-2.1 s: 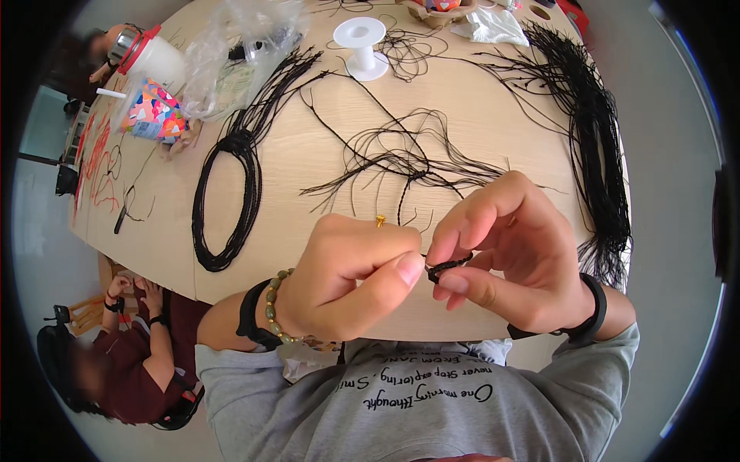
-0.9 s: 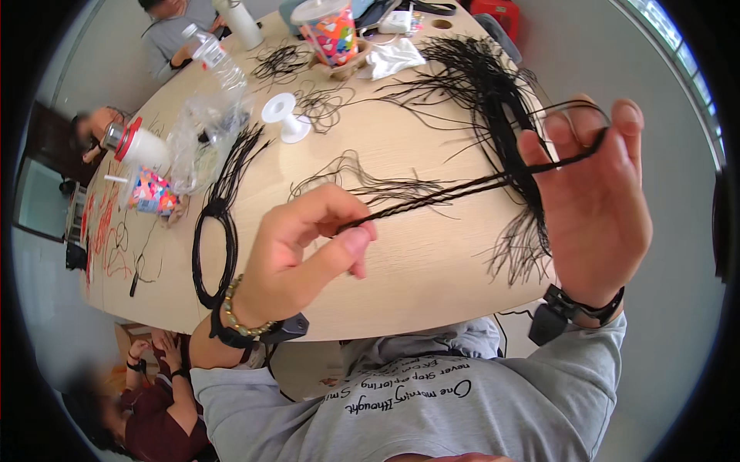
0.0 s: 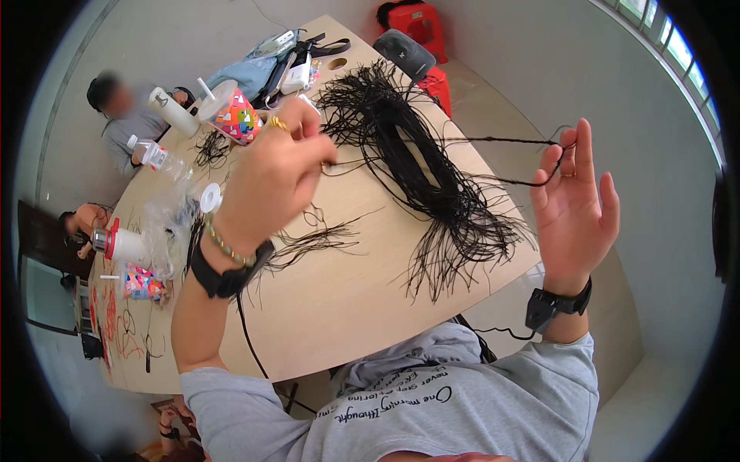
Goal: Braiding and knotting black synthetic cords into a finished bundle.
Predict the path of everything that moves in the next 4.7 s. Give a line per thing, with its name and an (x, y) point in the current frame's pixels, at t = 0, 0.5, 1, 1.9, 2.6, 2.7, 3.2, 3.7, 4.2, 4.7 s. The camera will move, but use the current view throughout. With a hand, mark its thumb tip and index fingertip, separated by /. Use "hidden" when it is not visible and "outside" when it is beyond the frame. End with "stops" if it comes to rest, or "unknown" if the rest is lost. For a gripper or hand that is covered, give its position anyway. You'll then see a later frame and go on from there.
black braided cord: (462, 141) (437, 142) (429, 153) hidden hidden hidden hidden hidden hidden hidden
left hand: (309, 163)/(328, 160) (365, 86)/(373, 85) (384, 117)/(380, 112) (392, 125)/(413, 110) (400, 115)/(412, 111) (400, 117)/(414, 112) (349, 136)/(363, 132) (343, 167)/(339, 166) (343, 165)/(339, 159) (343, 169)/(338, 170)
right hand: (608, 178)/(573, 120) (535, 256)/(514, 188) (466, 282)/(475, 216) (422, 210)/(441, 179) (425, 219)/(438, 195) (426, 217)/(438, 190) (425, 210)/(430, 178) (422, 219)/(434, 181) (461, 167)/(455, 145) (457, 135)/(454, 130)

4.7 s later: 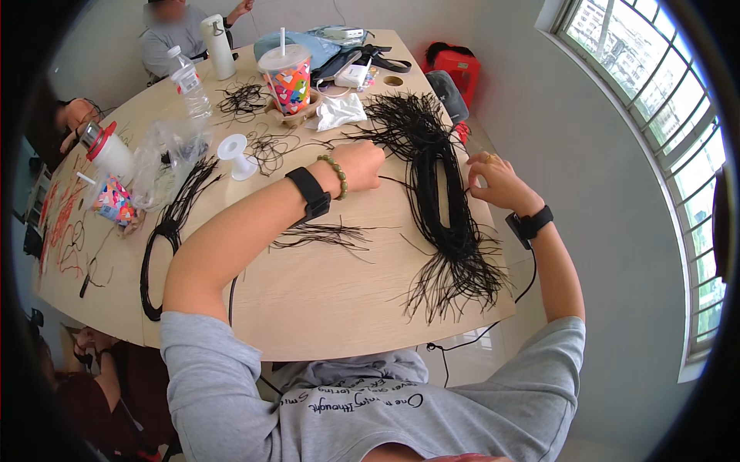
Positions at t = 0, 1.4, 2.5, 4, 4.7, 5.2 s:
left hand: (370, 177)/(365, 176) (331, 161)/(335, 150) (151, 267)/(146, 257) (169, 307)/(161, 299) (165, 299)/(161, 295) (173, 306)/(165, 290)
right hand: (477, 190)/(477, 185) (505, 184)/(507, 174) (335, 294)/(328, 290) (331, 268)/(329, 266) stops

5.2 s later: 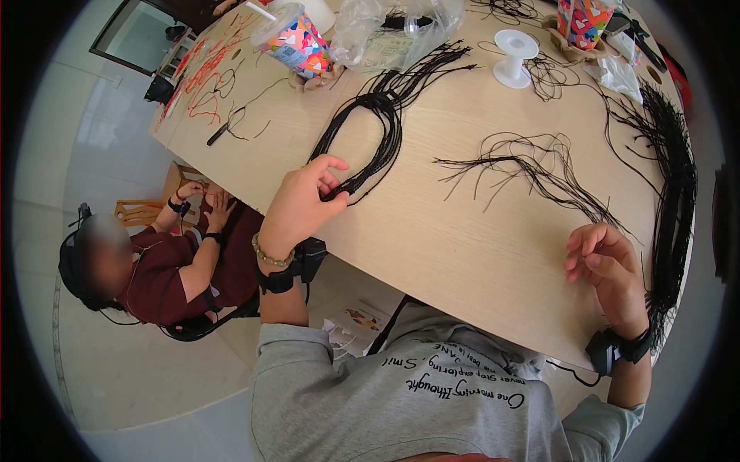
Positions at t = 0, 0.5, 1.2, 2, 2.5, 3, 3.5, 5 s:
black braided cord: hidden hidden (331, 176) (306, 70) (310, 11) (303, 18) (427, 49) (519, 168)
left hand: (346, 195)/(343, 171) (340, 191)/(338, 159) (337, 184)/(332, 177) (280, 73)/(283, 73) outside unknown

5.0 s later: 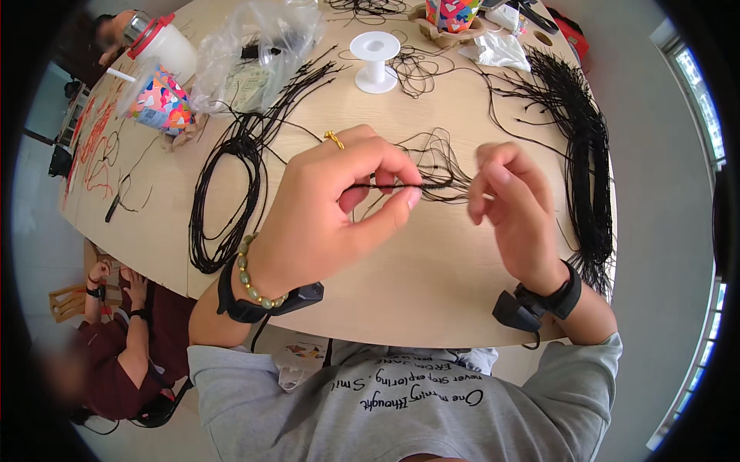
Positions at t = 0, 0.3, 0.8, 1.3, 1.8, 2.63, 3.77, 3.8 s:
black braided cord: (387, 186) (403, 201) (401, 223) (398, 220) (400, 224) stops
left hand: (398, 197)/(404, 181) (399, 208)/(409, 192) (399, 229)/(406, 209) (396, 231)/(404, 212) (398, 234)/(406, 215) (401, 239)/(407, 218) stops
right hand: (482, 175)/(465, 164) (452, 221)/(441, 200) (444, 228)/(436, 216) (443, 234)/(431, 223) (441, 234)/(433, 222) (437, 236)/(431, 227) stops

